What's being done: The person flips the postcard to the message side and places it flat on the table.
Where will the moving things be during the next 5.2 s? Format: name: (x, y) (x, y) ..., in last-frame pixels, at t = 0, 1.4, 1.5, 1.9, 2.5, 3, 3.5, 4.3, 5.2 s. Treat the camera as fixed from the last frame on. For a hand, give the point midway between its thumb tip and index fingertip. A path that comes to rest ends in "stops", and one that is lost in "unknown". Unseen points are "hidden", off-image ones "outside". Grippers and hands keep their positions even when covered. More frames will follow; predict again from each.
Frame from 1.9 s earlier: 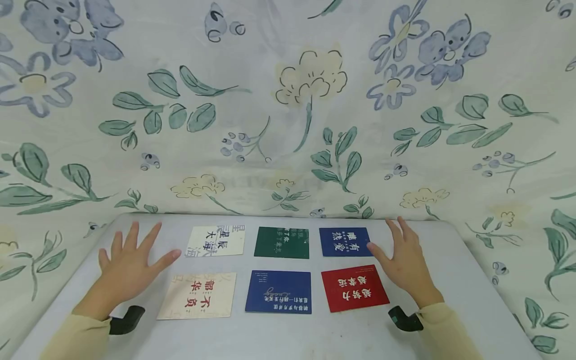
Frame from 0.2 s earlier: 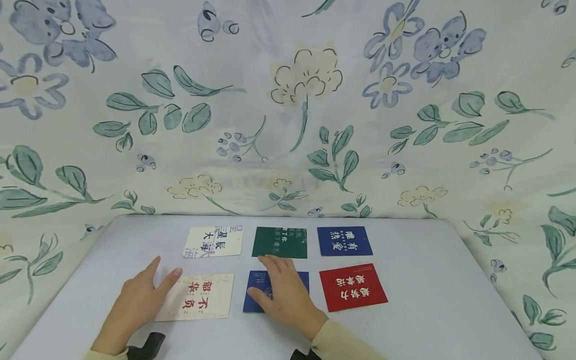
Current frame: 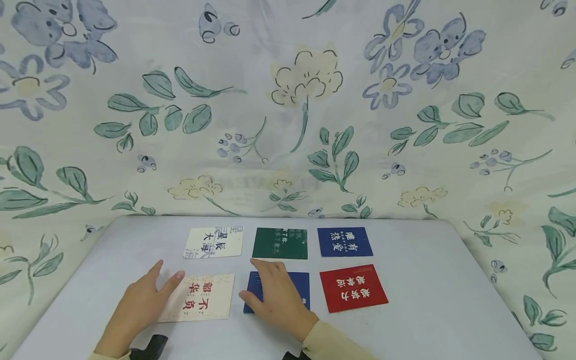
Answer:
pale pink postcard with red characters: (195, 297) (195, 297) (195, 297) (196, 297) (196, 291) (195, 288) (195, 284) (196, 280) (196, 278)
left hand: (159, 265) (168, 287) (169, 288) (168, 286) (159, 279) (152, 277) (149, 277) stops
right hand: (232, 273) (211, 289) (210, 290) (208, 288) (212, 280) (212, 277) (217, 272) stops

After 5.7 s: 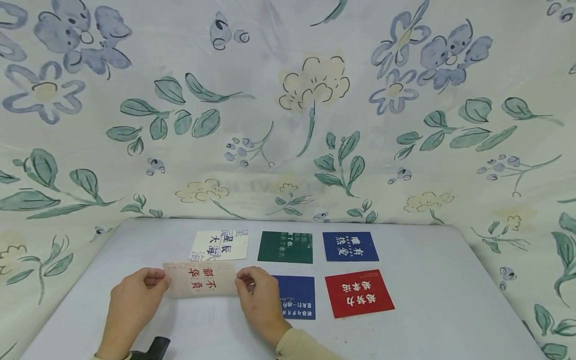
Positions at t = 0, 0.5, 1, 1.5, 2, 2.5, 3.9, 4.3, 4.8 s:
pale pink postcard with red characters: (201, 280) (200, 279) (200, 279) (200, 280) (200, 281) (198, 285) (197, 293) stops
right hand: (223, 275) (223, 274) (224, 273) (224, 273) (224, 272) (222, 275) (221, 283) (221, 285) (221, 289)

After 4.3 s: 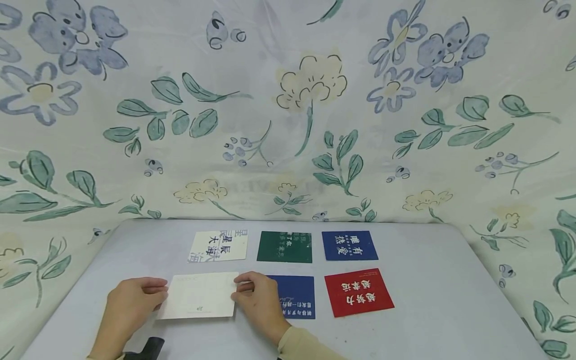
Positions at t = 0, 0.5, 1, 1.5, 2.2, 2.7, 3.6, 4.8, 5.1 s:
left hand: (152, 288) (156, 289) (159, 292) (160, 293) (160, 293) (160, 292) (161, 269) (179, 239) (181, 238)
right hand: (220, 286) (220, 289) (220, 292) (220, 294) (221, 294) (219, 293) (220, 266) (228, 240) (227, 239)

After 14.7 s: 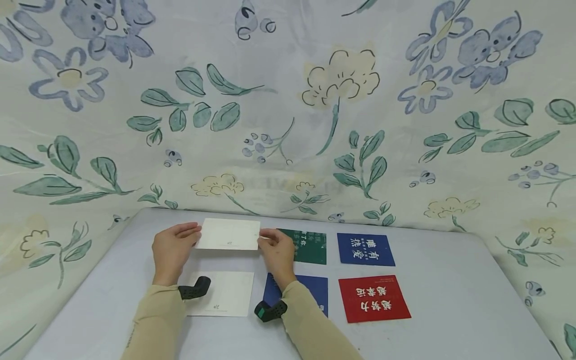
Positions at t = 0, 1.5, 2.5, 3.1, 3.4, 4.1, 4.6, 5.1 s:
left hand: (185, 226) (184, 235) (188, 238) (189, 239) (188, 237) (188, 231) (193, 229) (199, 225)
right hand: (246, 234) (242, 242) (241, 245) (240, 246) (241, 245) (236, 239) (236, 232) (241, 226)

